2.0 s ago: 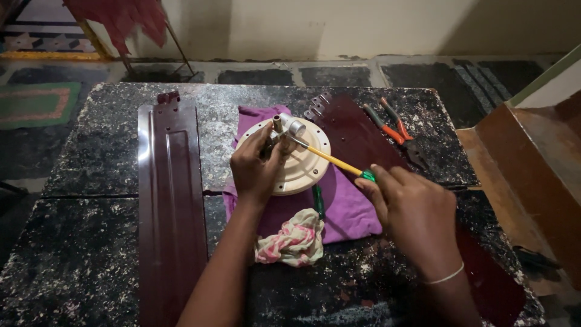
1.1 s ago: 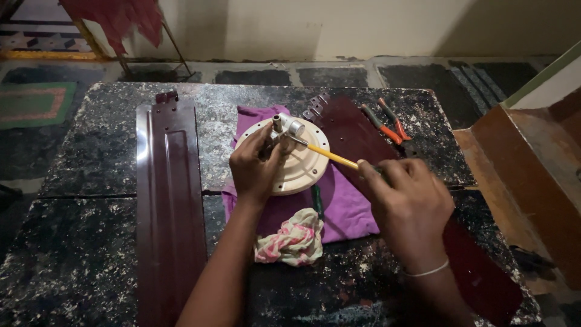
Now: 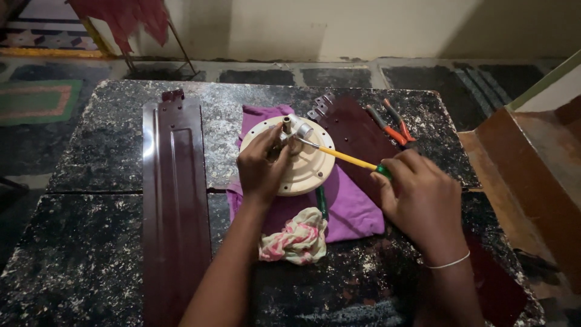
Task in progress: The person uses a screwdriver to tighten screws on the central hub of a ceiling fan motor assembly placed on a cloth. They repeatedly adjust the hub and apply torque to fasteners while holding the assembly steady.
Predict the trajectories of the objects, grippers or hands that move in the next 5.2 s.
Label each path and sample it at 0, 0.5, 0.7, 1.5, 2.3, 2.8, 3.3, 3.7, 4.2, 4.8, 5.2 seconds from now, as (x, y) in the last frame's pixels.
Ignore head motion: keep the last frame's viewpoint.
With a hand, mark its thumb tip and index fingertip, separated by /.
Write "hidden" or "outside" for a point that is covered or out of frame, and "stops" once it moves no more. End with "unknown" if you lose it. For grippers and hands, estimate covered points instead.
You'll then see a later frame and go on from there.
yellow screwdriver with green handle: (360, 163) (361, 164) (361, 165) (366, 168) (352, 179) (335, 154) hidden hidden hidden hidden hidden
right hand: (377, 177)/(386, 168) (377, 179)/(386, 168) (377, 180)/(386, 169) (383, 178)/(390, 172) (355, 199)/(361, 180) (325, 157)/(331, 139) (301, 151)/(297, 137) (301, 149)/(302, 138) (298, 147)/(298, 138) (296, 144)/(293, 128) (296, 148)/(291, 128)

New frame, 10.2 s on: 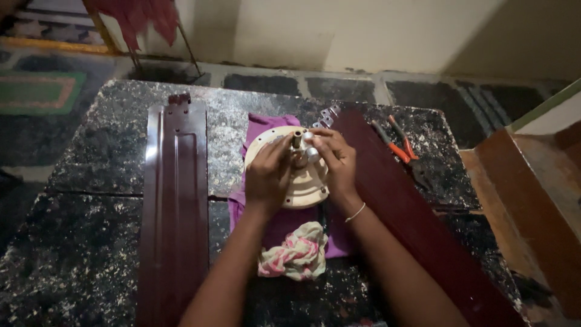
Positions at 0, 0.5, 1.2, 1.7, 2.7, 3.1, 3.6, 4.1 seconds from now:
yellow screwdriver with green handle: hidden (353, 199) (359, 193) (347, 193) (345, 193) (340, 197) (344, 193) (343, 193)
left hand: (292, 154)/(292, 137) (289, 156)/(289, 132) (291, 156)/(283, 138) (295, 155)/(292, 150) (295, 158)/(286, 138) (295, 154)/(289, 138) stops
right hand: (317, 141)/(308, 138) (359, 137)/(355, 134) (356, 204)/(361, 183) (342, 201)/(343, 194) (342, 198)/(350, 203) (336, 203)/(343, 201) (342, 200)/(348, 202) (341, 199)/(346, 204)

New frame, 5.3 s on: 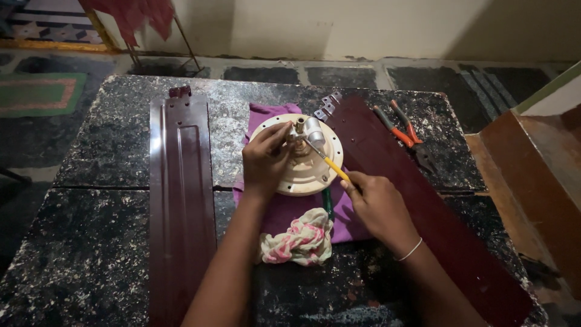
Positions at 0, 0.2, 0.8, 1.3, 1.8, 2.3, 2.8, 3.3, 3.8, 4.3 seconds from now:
yellow screwdriver with green handle: (346, 178) (346, 178) (346, 178) (351, 176) (352, 173) (352, 170) (359, 178) (360, 214) stops
right hand: (343, 182)/(346, 181) (342, 182)/(346, 184) (343, 184)/(347, 185) (347, 180)/(349, 176) (346, 172)/(349, 170) (345, 171)/(348, 169) (355, 184)/(362, 186) (338, 165)/(341, 151) (310, 156)/(308, 132) (305, 154)/(308, 138)

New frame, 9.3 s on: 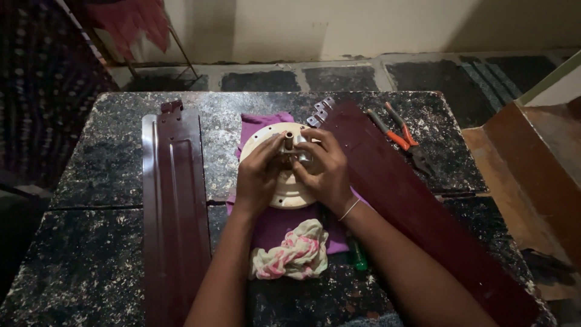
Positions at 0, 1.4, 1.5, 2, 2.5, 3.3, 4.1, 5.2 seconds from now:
yellow screwdriver with green handle: (350, 234) (350, 234) (350, 234) (350, 234) (350, 234) (350, 234) (342, 209) (328, 191)
right hand: (296, 163)/(299, 145) (296, 167)/(299, 148) (296, 168)/(299, 148) (296, 163)/(299, 145) (295, 161)/(298, 146) (294, 159)/(296, 146) (336, 222)/(334, 176) (335, 201)/(320, 175)

